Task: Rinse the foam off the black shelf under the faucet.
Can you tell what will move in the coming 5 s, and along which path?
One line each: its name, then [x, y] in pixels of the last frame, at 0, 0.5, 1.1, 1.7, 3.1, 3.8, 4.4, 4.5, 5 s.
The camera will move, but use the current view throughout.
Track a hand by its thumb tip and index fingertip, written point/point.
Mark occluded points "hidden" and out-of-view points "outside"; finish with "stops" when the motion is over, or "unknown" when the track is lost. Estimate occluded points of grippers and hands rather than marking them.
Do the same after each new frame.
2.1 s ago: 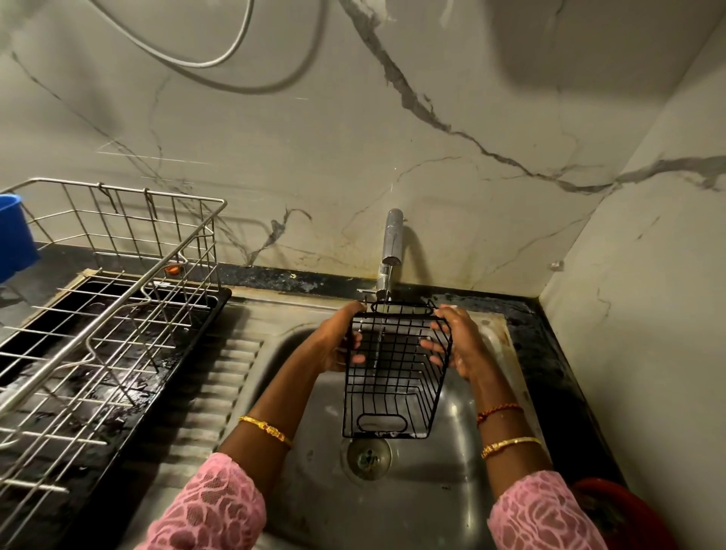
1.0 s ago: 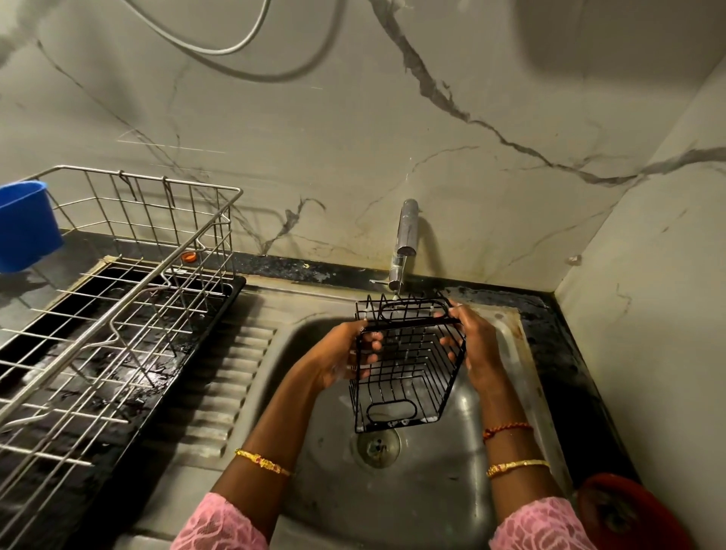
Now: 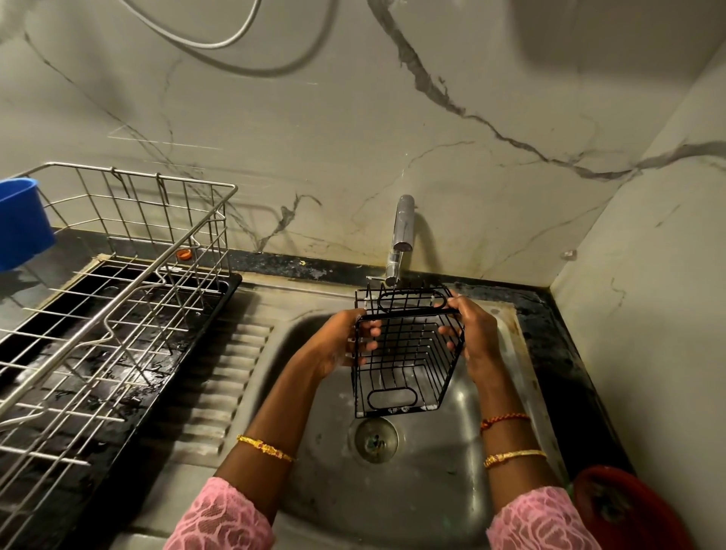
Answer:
black wire shelf basket: [406, 350] [409, 345] [423, 345] [425, 342] [434, 343] [427, 342] [441, 354] stops
left hand: [363, 311]/[383, 325] [369, 307]/[388, 323] [385, 307]/[401, 322] [384, 307]/[401, 319] [389, 336]/[391, 317] [382, 328]/[382, 324] [393, 332]/[385, 323] stops
right hand: [456, 297]/[445, 299] [463, 298]/[453, 298] [477, 298]/[467, 299] [478, 294]/[467, 297] [481, 297]/[477, 296] [479, 292]/[472, 296] [490, 302]/[482, 306] stops

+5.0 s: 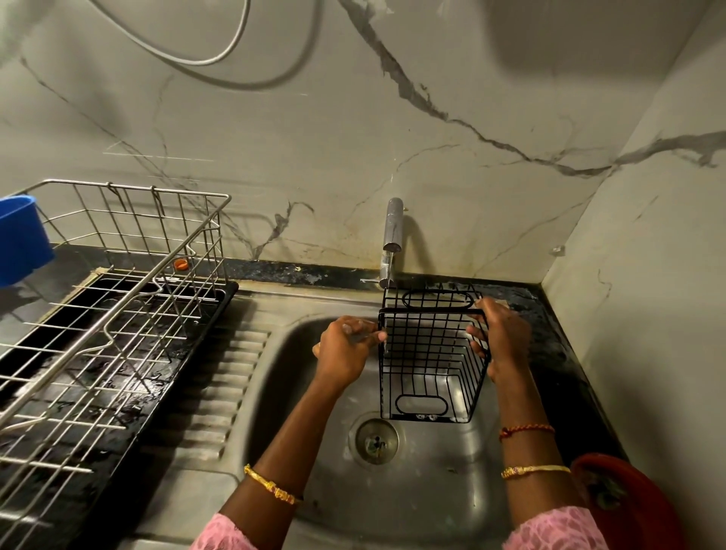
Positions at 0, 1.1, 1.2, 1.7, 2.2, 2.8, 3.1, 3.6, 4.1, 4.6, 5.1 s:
black wire shelf basket: [432, 354] [432, 351] [432, 348] [399, 344] [376, 353] [380, 359] [370, 360] [366, 356] [371, 367] stops
left hand: [385, 332]/[378, 326] [386, 324]/[381, 320] [386, 323]/[382, 319] [375, 343]/[370, 340] [354, 316]/[339, 339] [341, 320]/[336, 347] [331, 321]/[325, 350] [329, 316]/[324, 340] [334, 320]/[331, 343] [330, 328]/[328, 353] [328, 321]/[328, 347]
right hand: [479, 300]/[472, 307] [483, 295]/[475, 298] [481, 294]/[474, 296] [441, 287]/[434, 289] [412, 297]/[404, 300] [416, 299]/[408, 306] [423, 314]/[418, 327] [417, 329]/[425, 319] [424, 334]/[431, 324] [420, 340]/[428, 331] [419, 331]/[428, 321]

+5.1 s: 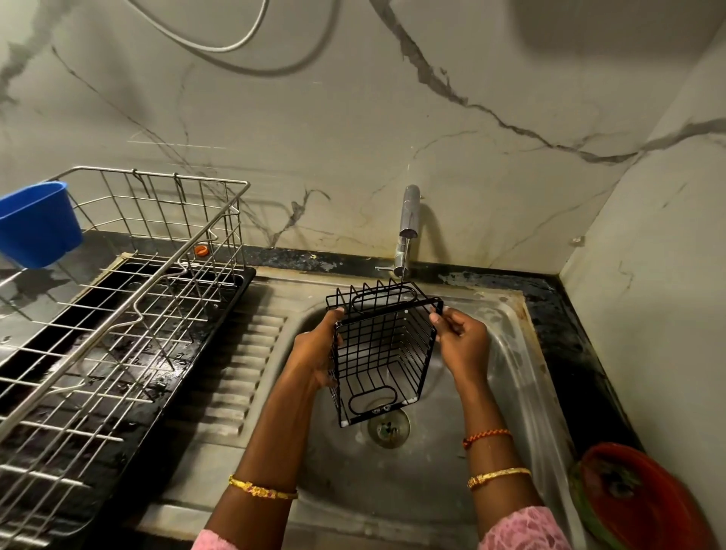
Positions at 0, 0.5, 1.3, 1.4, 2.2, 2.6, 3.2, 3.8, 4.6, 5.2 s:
black wire shelf basket: [381, 352] [387, 336] [376, 350] [376, 353] [375, 365] [366, 345] [366, 339] [360, 337] [358, 340] [367, 334]
left hand: [344, 306]/[343, 332] [348, 294]/[351, 320] [344, 311]/[348, 335] [344, 316]/[349, 339] [343, 324]/[349, 350] [349, 323]/[353, 342] [362, 312]/[353, 339] [351, 316]/[352, 338] [342, 322]/[337, 345] [340, 320]/[344, 337]
right hand: [434, 318]/[442, 308] [438, 301]/[446, 293] [427, 311]/[430, 303] [426, 315]/[428, 306] [427, 322]/[429, 316] [413, 296]/[422, 286] [408, 257]/[404, 253] [384, 267]/[374, 258] [365, 233]/[387, 244] [422, 277]/[410, 274]

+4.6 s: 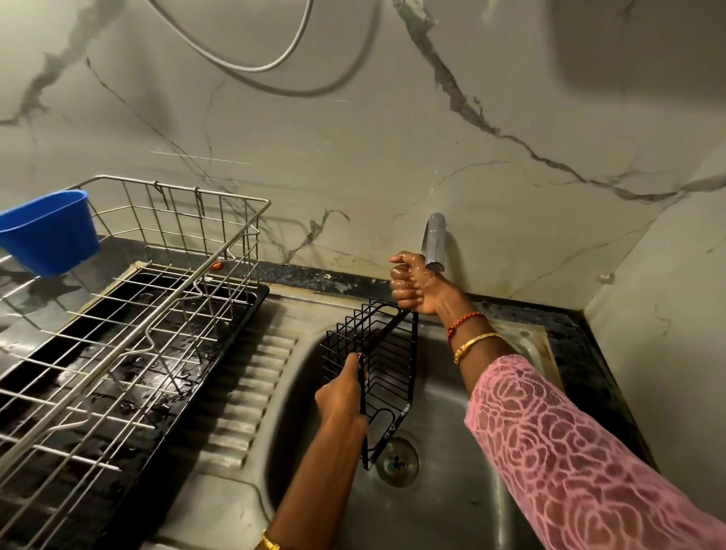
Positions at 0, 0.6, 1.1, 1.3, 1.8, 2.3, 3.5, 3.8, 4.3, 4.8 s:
black wire shelf basket: [373, 373] [383, 367] [375, 363] [374, 357] [372, 348] [364, 342] [365, 343] [371, 343] [358, 342] [363, 336]
left hand: [358, 353]/[351, 376] [356, 351]/[359, 370] [349, 342]/[355, 360] [349, 341]/[355, 357] [341, 351]/[344, 368] [337, 348]/[341, 365] [315, 365]/[325, 383] [313, 371]/[329, 395] [298, 383]/[314, 405] [306, 380]/[325, 407]
right hand: [386, 260]/[409, 274] [443, 309]/[431, 305] [431, 328]/[420, 313] [427, 325]/[418, 310] [419, 314]/[412, 301] [430, 309]/[425, 303] [420, 324]/[412, 307] [425, 328]/[419, 305] [431, 332]/[429, 310] [441, 299]/[441, 282]

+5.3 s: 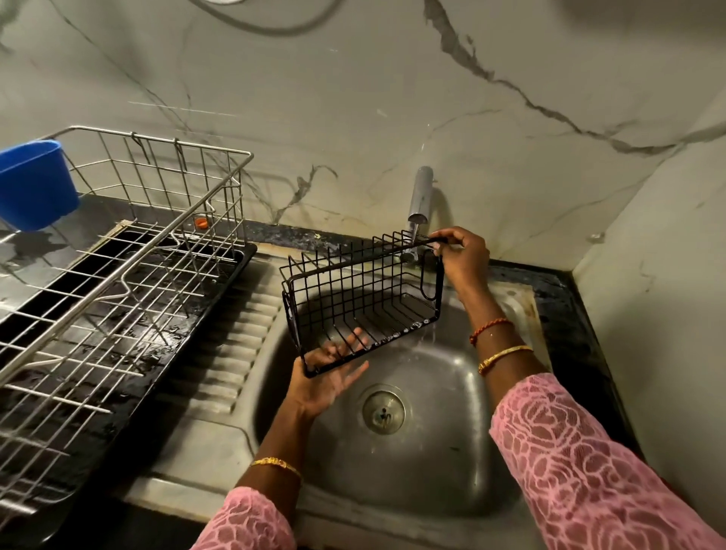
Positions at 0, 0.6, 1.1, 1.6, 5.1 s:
black wire shelf basket: [362, 302] [354, 308] [395, 344] [421, 348] [426, 331]
left hand: [341, 359]/[337, 354] [344, 367]/[339, 354] [353, 370]/[355, 351] [346, 364]/[357, 347] [413, 254]/[417, 271]
right hand: [439, 246]/[432, 235] [424, 255]/[415, 262] [462, 295]/[439, 316] [486, 317]/[469, 344] [496, 295]/[484, 296]

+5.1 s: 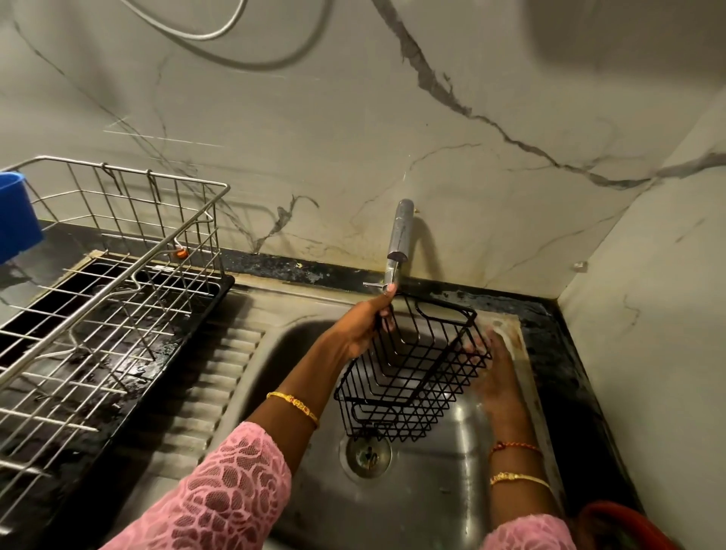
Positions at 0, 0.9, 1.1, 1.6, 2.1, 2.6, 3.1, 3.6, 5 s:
black wire shelf basket: [411, 369] [384, 366] [392, 365] [421, 385] [419, 376] [412, 384] [411, 391] [400, 385] [407, 405]
left hand: [396, 289]/[400, 305] [347, 291]/[368, 316] [344, 316]/[366, 331] [383, 334]/[390, 333] [425, 291]/[438, 298] [404, 259]/[416, 257] [376, 269]/[386, 260] [350, 320]/[329, 313] [359, 364]/[360, 335]
right hand: [482, 330]/[470, 330] [371, 289]/[389, 312] [415, 293]/[412, 313] [503, 336]/[494, 346] [515, 346]/[495, 361] [498, 346]/[484, 364] [491, 347]/[479, 367] [492, 352]/[478, 368] [450, 451]/[450, 453]

